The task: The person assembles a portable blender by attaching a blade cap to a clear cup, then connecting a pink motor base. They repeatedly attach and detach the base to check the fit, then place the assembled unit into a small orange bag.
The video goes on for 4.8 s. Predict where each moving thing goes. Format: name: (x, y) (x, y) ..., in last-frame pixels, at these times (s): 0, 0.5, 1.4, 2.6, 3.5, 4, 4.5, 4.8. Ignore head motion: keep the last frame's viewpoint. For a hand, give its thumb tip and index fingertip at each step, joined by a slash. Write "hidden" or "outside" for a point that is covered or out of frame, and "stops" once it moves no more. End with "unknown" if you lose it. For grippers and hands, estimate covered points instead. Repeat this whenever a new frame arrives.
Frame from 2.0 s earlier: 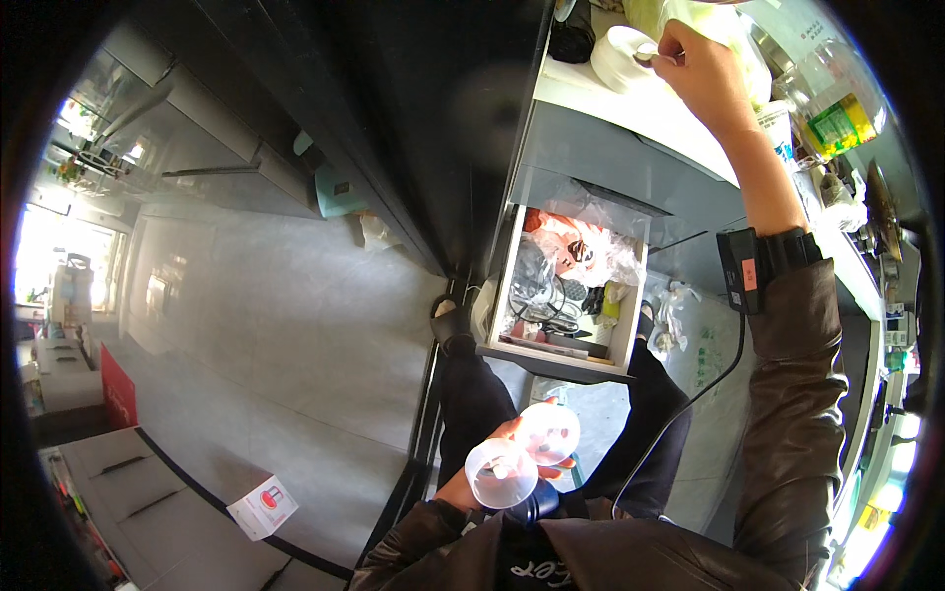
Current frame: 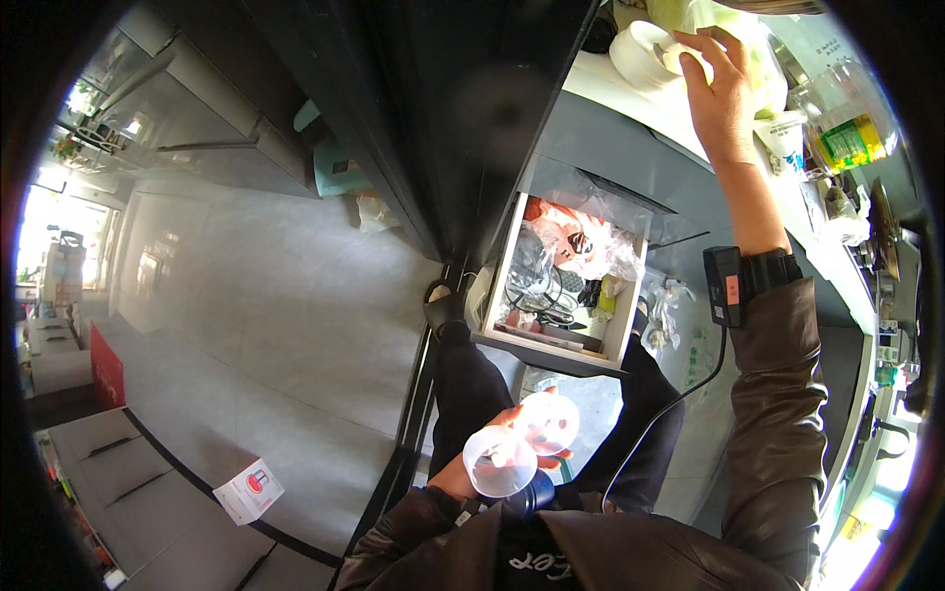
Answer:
clear plastic cup with blade: (499, 461) (499, 463) (500, 481) (489, 471) (503, 481) (504, 484) (494, 470) (489, 467)
clear plastic cup: (548, 421) (546, 425) (550, 439) (535, 417) (553, 426) (551, 432) (536, 417) (530, 414)
blue round chopper lid: (537, 492) (537, 492) (536, 508) (567, 490) (629, 450) (784, 313) (810, 196) (806, 193)
left hand: (519, 410)/(554, 394) (520, 413)/(553, 399) (520, 422)/(556, 406) (492, 410)/(543, 401) (517, 419)/(551, 391) (518, 423)/(553, 395) (501, 409)/(531, 384) (496, 406)/(526, 382)
right hand: (684, 55)/(676, 33) (679, 183)/(684, 142) (551, 518)/(533, 463) (581, 485)/(560, 453) (647, 444)/(620, 410) (790, 309)/(778, 290) (819, 181)/(812, 185) (831, 188)/(818, 189)

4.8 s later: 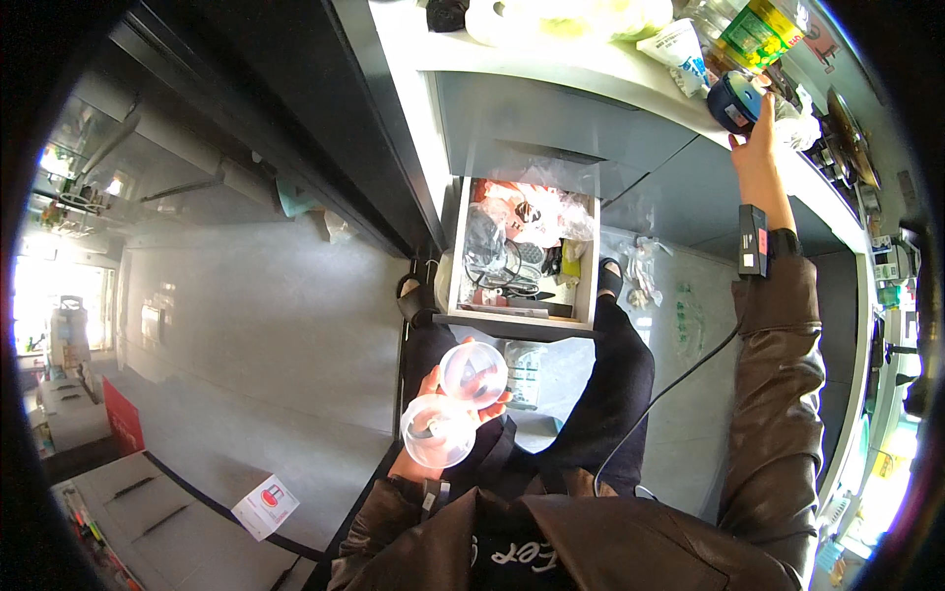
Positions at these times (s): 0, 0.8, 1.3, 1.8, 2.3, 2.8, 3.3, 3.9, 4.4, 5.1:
clear plastic cup with blade: (439, 431) (451, 435) (466, 459) (529, 424) (484, 449) (477, 426) (453, 420) (452, 416) (456, 397) (485, 423)
clear plastic cup: (472, 374) (489, 375) (505, 385) (473, 380) (479, 371) (468, 359) (440, 353) (435, 349) (432, 329) (461, 358)
white chopper lid with red pull handle: (492, 18) (492, 18) (492, 18) (492, 18) (492, 18) (492, 18) (510, 15) (540, 34) (543, 400) (545, 460)
white chopper blade shaft: hidden hidden hidden hidden hidden hidden outside (552, 158) (554, 370) (514, 443)
left hand: (432, 367)/(468, 345) (441, 367)/(491, 351) (460, 387)/(507, 391) (428, 374)/(472, 350) (434, 374)/(491, 357) (425, 362)/(460, 338) (400, 361)/(432, 336) (395, 357)/(425, 332) (387, 343)/(420, 314) (416, 362)/(472, 345)
right hand: (762, 90)/(753, 99) (530, 402)/(541, 339) (491, 481)/(462, 433) (529, 457)/(542, 388) (502, 478)/(477, 426) (519, 336)/(539, 254) (491, 42)/(562, 2) (535, 64)/(588, 27) (565, 441)/(562, 330) (557, 485)/(540, 414)

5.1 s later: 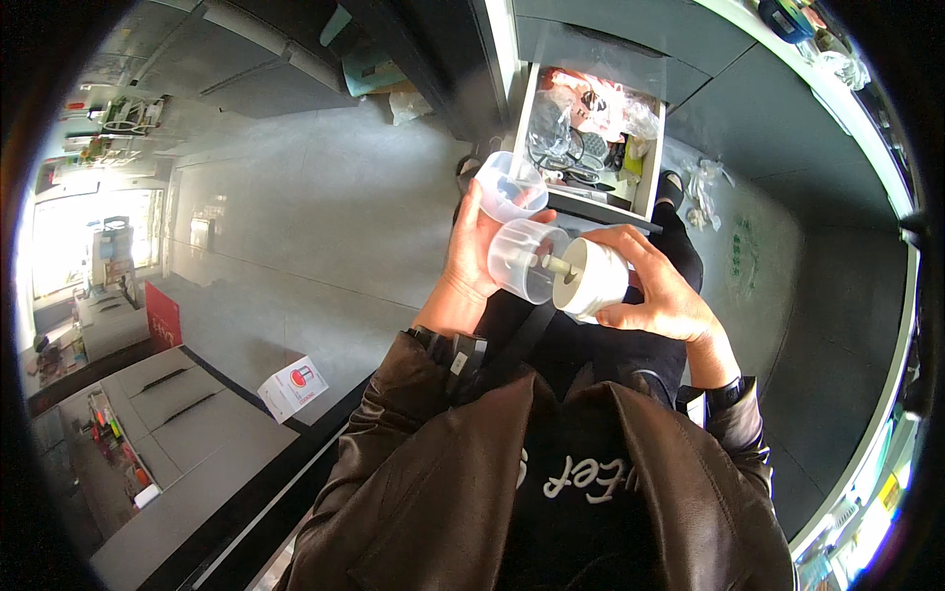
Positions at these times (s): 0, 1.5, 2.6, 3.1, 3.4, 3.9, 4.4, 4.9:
clear plastic cup with blade: (527, 260) (539, 321) (541, 325) (547, 324) (548, 328) (552, 330) stops
clear plastic cup: (511, 186) (560, 260) (566, 255) (572, 259) (575, 262) (580, 264) (589, 271) (590, 271)
white chopper lid with red pull handle: (591, 279) (604, 326) (620, 315) (641, 303) (643, 299) (654, 284) (641, 279) (643, 277)
white chopper blade shaft: (558, 266) (564, 320) (580, 319) (604, 305) (609, 301) (626, 278) (604, 269) (604, 269)
left hand: (465, 181)/(523, 180) (540, 237)/(565, 254) (535, 231)/(576, 248) (542, 233)/(574, 240) (546, 235)/(579, 246) (559, 240)/(582, 236) (580, 254)/(589, 238) (582, 249)/(592, 237)
right hand: (599, 322)/(588, 239) (598, 359)/(589, 296) (617, 353)/(597, 288) (638, 340)/(626, 271) (647, 335)/(629, 269) (667, 311)/(641, 256) (627, 307)/(631, 250) (626, 309)/(631, 248)

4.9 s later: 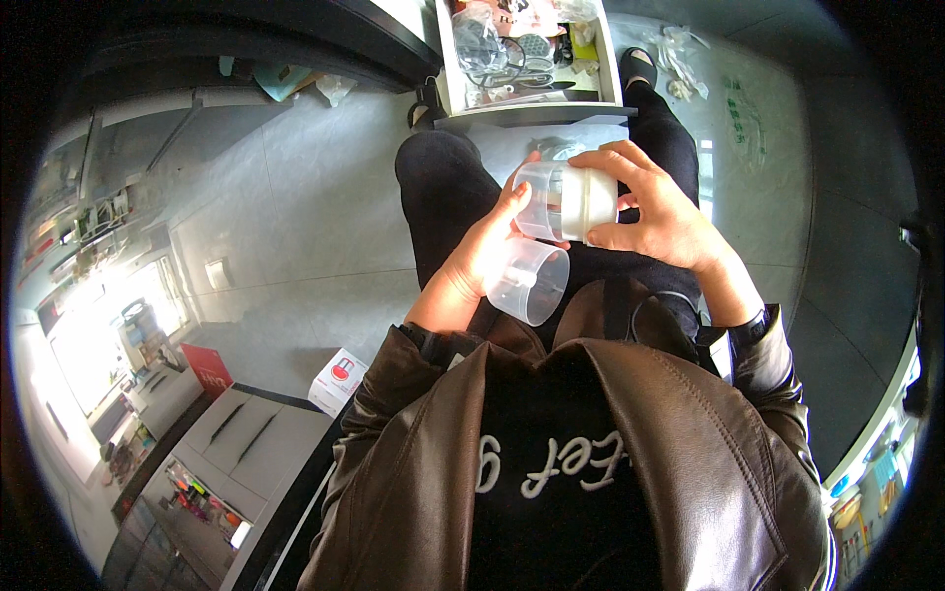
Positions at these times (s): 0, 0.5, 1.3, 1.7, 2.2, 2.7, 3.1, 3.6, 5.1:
clear plastic cup with blade: (527, 281) (528, 281) (527, 281) (529, 284) (531, 289) (533, 294) (537, 308) (539, 309) (478, 124)
clear plastic cup: (543, 201) (549, 201) (540, 206) (546, 203) (557, 198) (563, 203) (552, 200) (553, 207) (607, 163)
white chopper lid with red pull handle: (591, 204) (588, 202) (571, 207) (584, 212) (599, 207) (601, 207) (591, 207) (593, 216) (652, 172)
left hand: (520, 182)/(537, 159) (523, 180)/(540, 159) (518, 174)/(558, 182) (535, 181)/(543, 158) (571, 219)/(549, 150) (575, 236)/(541, 146) (565, 231)/(530, 157) (558, 238)/(536, 171) (468, 176)/(474, 110)
right hand: (595, 238)/(578, 162) (578, 239)/(575, 155) (582, 248)/(547, 188) (585, 198)/(576, 170) (590, 214)/(571, 169) (586, 222)/(576, 167) (567, 222)/(564, 169) (566, 226)/(566, 178) (657, 170)/(629, 126)

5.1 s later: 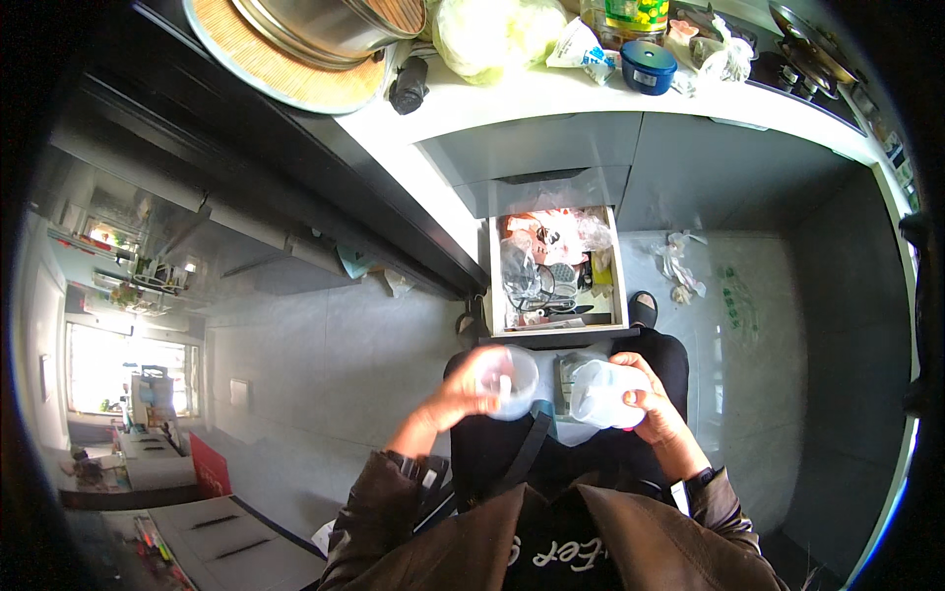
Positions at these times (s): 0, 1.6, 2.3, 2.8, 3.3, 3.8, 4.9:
clear plastic cup with blade: (505, 383) (439, 92) stops
clear plastic cup: (594, 393) (576, 370) (581, 393) (583, 397) (597, 401) (602, 404) (564, 386)
white chopper lid with red pull handle: (626, 396) (617, 384) (629, 410) (624, 412) (630, 410) (636, 408) (596, 403)
left hand: (497, 402)/(506, 349) (570, 362)/(581, 322) (563, 372)/(586, 338) (572, 383)/(592, 344) (602, 425)/(593, 344) (615, 445)/(602, 353) (581, 407)/(569, 341)
right hand: (626, 396)/(614, 361) (613, 422)/(626, 330) (617, 447)/(635, 354) (610, 449)/(631, 357) (629, 429)/(630, 355) (622, 439)/(631, 358) (616, 408)/(591, 380)

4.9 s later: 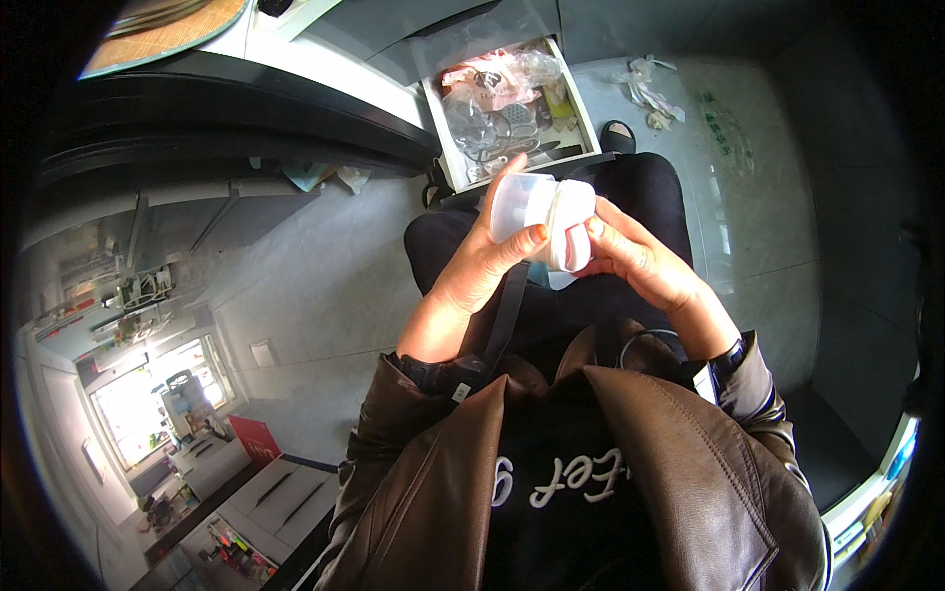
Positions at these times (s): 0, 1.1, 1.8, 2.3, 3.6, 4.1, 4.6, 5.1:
clear plastic cup: (521, 210) (552, 226) (532, 217) (507, 237) (532, 230) (531, 236) (537, 234) (597, 155)
white chopper lid with red pull handle: (570, 223) (596, 228) (593, 221) (596, 218) (585, 211) (559, 234) (572, 226) (637, 151)
white chopper blade shaft: hidden hidden (562, 219) (573, 219) (540, 224) hidden hidden hidden
left hand: (543, 227)/(519, 158) (518, 199)/(536, 163) (531, 217)/(512, 163) (450, 212)/(519, 189) (496, 217)/(515, 187) (503, 217)/(519, 193) (511, 223)/(515, 188) (475, 221)/(464, 198)
right hand: (592, 222)/(562, 201) (583, 230)/(576, 175) (606, 211)/(577, 174) (616, 207)/(583, 166) (581, 233)/(576, 157) (533, 278)/(544, 179) (541, 270)/(554, 177) (603, 173)/(621, 99)

